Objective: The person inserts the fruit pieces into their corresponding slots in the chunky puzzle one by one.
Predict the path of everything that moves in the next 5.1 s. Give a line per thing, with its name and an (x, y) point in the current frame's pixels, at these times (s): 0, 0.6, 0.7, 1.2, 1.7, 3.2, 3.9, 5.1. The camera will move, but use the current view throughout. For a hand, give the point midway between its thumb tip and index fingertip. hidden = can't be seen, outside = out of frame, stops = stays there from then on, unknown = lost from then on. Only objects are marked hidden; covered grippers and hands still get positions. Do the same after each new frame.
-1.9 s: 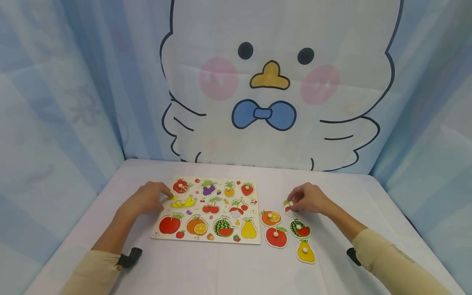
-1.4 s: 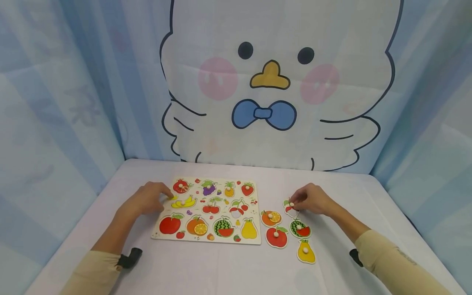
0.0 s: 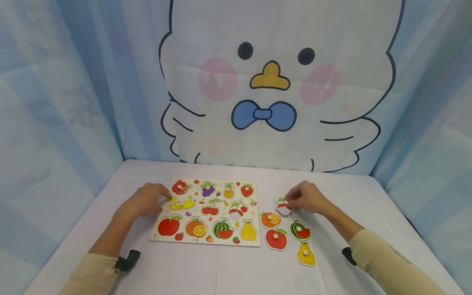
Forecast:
red and white lychee puzzle piece: (285, 206) (275, 206) (274, 206) (266, 206) (258, 208) (236, 211) stops
right hand: (286, 203) (278, 202) (277, 202) (268, 202) (261, 203) (240, 207) stops

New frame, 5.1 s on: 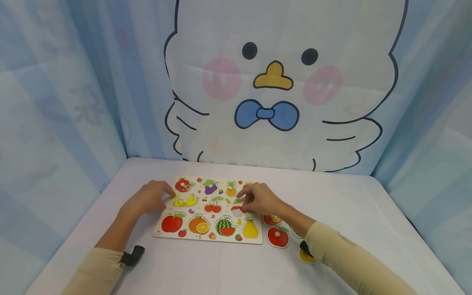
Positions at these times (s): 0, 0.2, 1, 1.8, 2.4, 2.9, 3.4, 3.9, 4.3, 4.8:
red apple puzzle piece: (278, 237) (278, 237) (278, 237) (278, 237) (278, 238) (278, 239) (275, 238) (264, 234) (253, 230) (241, 227)
right hand: (241, 203) (242, 203) (264, 218) (278, 234) (278, 234) (278, 235) (275, 233) (265, 230) (254, 227) (243, 224)

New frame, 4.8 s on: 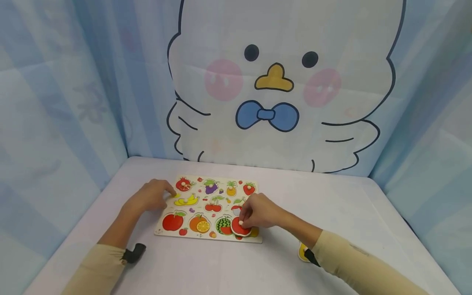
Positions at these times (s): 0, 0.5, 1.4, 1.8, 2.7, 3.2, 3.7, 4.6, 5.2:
red apple puzzle piece: (241, 226) (231, 225) (211, 222) (201, 222) (183, 222) (176, 221) stops
right hand: (243, 223) (231, 221) (213, 218) (203, 218) (184, 218) (177, 217) (173, 217) (173, 216) (193, 210)

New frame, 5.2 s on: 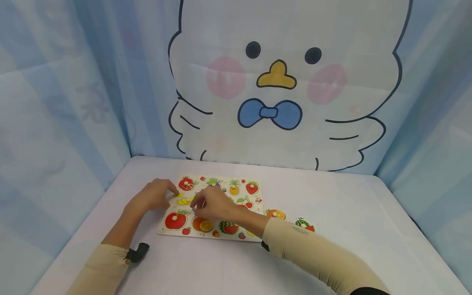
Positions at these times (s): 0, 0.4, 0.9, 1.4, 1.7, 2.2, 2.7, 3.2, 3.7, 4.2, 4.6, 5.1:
orange fruit puzzle piece: (276, 216) (276, 216) (276, 216) (276, 216) (276, 218) (276, 216) (274, 214) (268, 214) (259, 217) (251, 218) (242, 219) (227, 220)
right hand: (195, 210) (221, 208) (253, 207) (270, 212) (274, 214) (274, 214) (272, 211) (267, 211) (258, 213) (250, 214) (242, 216) (226, 218)

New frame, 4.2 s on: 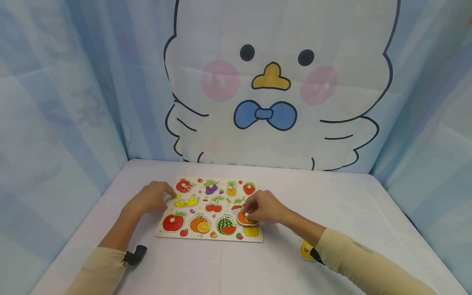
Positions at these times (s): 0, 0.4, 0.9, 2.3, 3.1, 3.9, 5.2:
orange fruit puzzle piece: (247, 218) (239, 219) (223, 220) (201, 224) stops
right hand: (246, 215) (238, 216) (223, 218) (202, 222) (201, 222) (225, 220) (284, 218)

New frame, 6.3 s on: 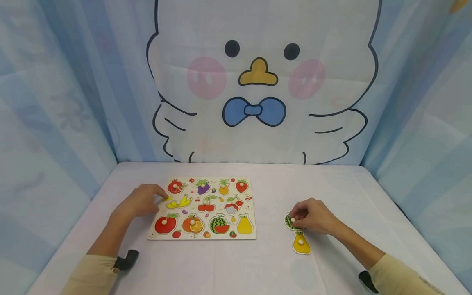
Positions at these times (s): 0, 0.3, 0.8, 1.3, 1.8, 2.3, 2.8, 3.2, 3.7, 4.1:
watermelon puzzle piece: (294, 222) (294, 222) (287, 218) (278, 218) (265, 219) (248, 220) (236, 222) (227, 223) (219, 224) (218, 226)
right hand: (292, 221) (291, 221) (286, 217) (277, 216) (264, 217) (248, 218) (235, 221) (228, 221) (221, 224) (218, 223)

